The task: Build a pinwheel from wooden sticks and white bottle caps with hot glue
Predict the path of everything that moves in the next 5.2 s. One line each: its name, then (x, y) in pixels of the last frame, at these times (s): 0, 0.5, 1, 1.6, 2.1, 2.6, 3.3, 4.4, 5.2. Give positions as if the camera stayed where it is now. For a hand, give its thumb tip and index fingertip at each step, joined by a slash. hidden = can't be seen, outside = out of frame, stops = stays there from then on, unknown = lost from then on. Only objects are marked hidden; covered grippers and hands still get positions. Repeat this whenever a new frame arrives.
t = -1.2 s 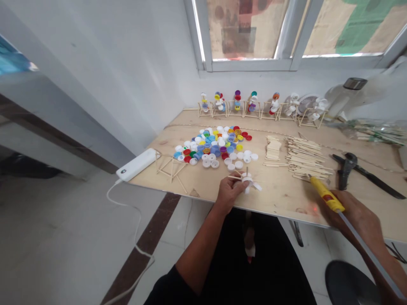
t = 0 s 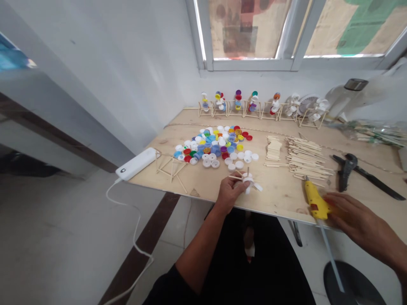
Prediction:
thin wooden stick: (279, 165) (279, 165) (279, 165) (274, 165) (273, 165) (274, 165) (253, 192) (255, 189) (247, 187)
left hand: (249, 183)/(247, 180) (249, 184)/(247, 180) (249, 184)/(247, 180) (249, 184)/(247, 179) (248, 184)/(247, 181) (249, 184)/(247, 181) (247, 181)/(246, 179) (246, 180)/(245, 180) (244, 178)/(241, 170)
right hand: (331, 213)/(324, 198) (298, 171)/(296, 164) (281, 171)/(278, 164) (279, 174)/(275, 170) (280, 173)/(279, 174) (282, 171)/(279, 170) (267, 202)/(265, 201) (270, 199)/(266, 198) (260, 200)/(251, 195)

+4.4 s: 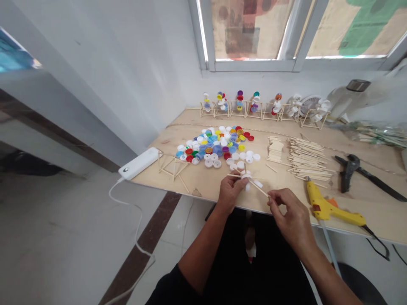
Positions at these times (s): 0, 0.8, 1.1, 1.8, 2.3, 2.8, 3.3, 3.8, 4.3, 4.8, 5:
stick and white cap pinwheel: (245, 176) (243, 175) (242, 173) (241, 173) (242, 173) (241, 172) (242, 172) (247, 177) (245, 175) (239, 170) (236, 171)
thin wooden stick: (259, 189) (252, 187) (249, 183) (251, 183) (251, 182) (249, 183) (249, 183) (251, 185) (247, 183) (240, 177) (234, 178)
left hand: (248, 180)/(247, 180) (246, 178)/(243, 170) (244, 176)/(242, 170) (246, 176)/(240, 168) (246, 177)/(241, 168) (246, 177)/(240, 166) (246, 176)/(240, 166) (250, 180)/(246, 168) (248, 180)/(244, 168) (237, 173)/(234, 167) (234, 173)/(233, 166)
right hand: (272, 199)/(268, 198) (262, 200)/(253, 195) (259, 193)/(249, 189) (257, 187)/(253, 185) (257, 188)/(252, 191) (250, 191)/(249, 196) (251, 186)/(247, 196) (253, 182)/(250, 192) (250, 183)/(246, 193) (263, 171)/(262, 169) (260, 164)/(260, 159)

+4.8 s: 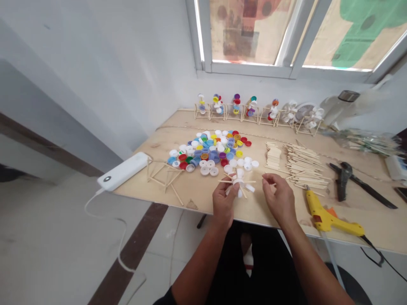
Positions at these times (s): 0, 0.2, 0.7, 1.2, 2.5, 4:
white bottle cap: (255, 164) (255, 164) (254, 164) (265, 180) (255, 182) (256, 184)
right hand: (264, 180)/(262, 178) (259, 172)/(259, 167) (254, 166)/(255, 163) (265, 179)/(263, 175) (256, 188)/(254, 179) (256, 189)/(254, 182)

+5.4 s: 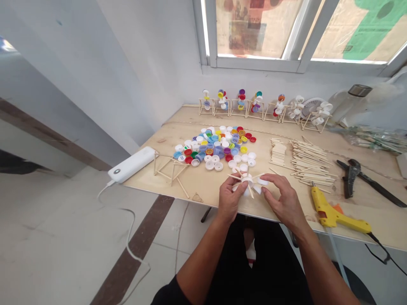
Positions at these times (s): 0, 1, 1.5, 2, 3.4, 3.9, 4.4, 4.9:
right hand: (264, 189)/(260, 179) (264, 188)/(259, 179) (264, 189)/(260, 181) (263, 190)/(261, 183) (268, 191)/(264, 181) (274, 186)/(272, 179) (272, 188)/(269, 182) (272, 188)/(267, 183)

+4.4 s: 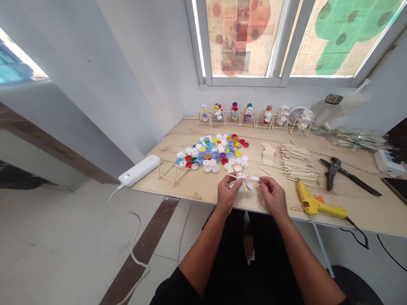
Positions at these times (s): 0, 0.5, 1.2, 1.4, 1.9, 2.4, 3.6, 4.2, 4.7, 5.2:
yellow hot glue gun: (313, 203) (313, 203) (313, 203) (313, 203) (313, 203) (313, 203) (310, 200) (317, 200) (293, 201) (278, 200)
right hand: (261, 184)/(259, 179) (262, 184)/(258, 180) (262, 186)/(256, 181) (262, 186)/(256, 182) (263, 185)/(259, 182) (317, 187)/(312, 183) (322, 207)/(311, 192) (322, 207)/(316, 197) (285, 205)/(283, 199) (272, 205)/(271, 203)

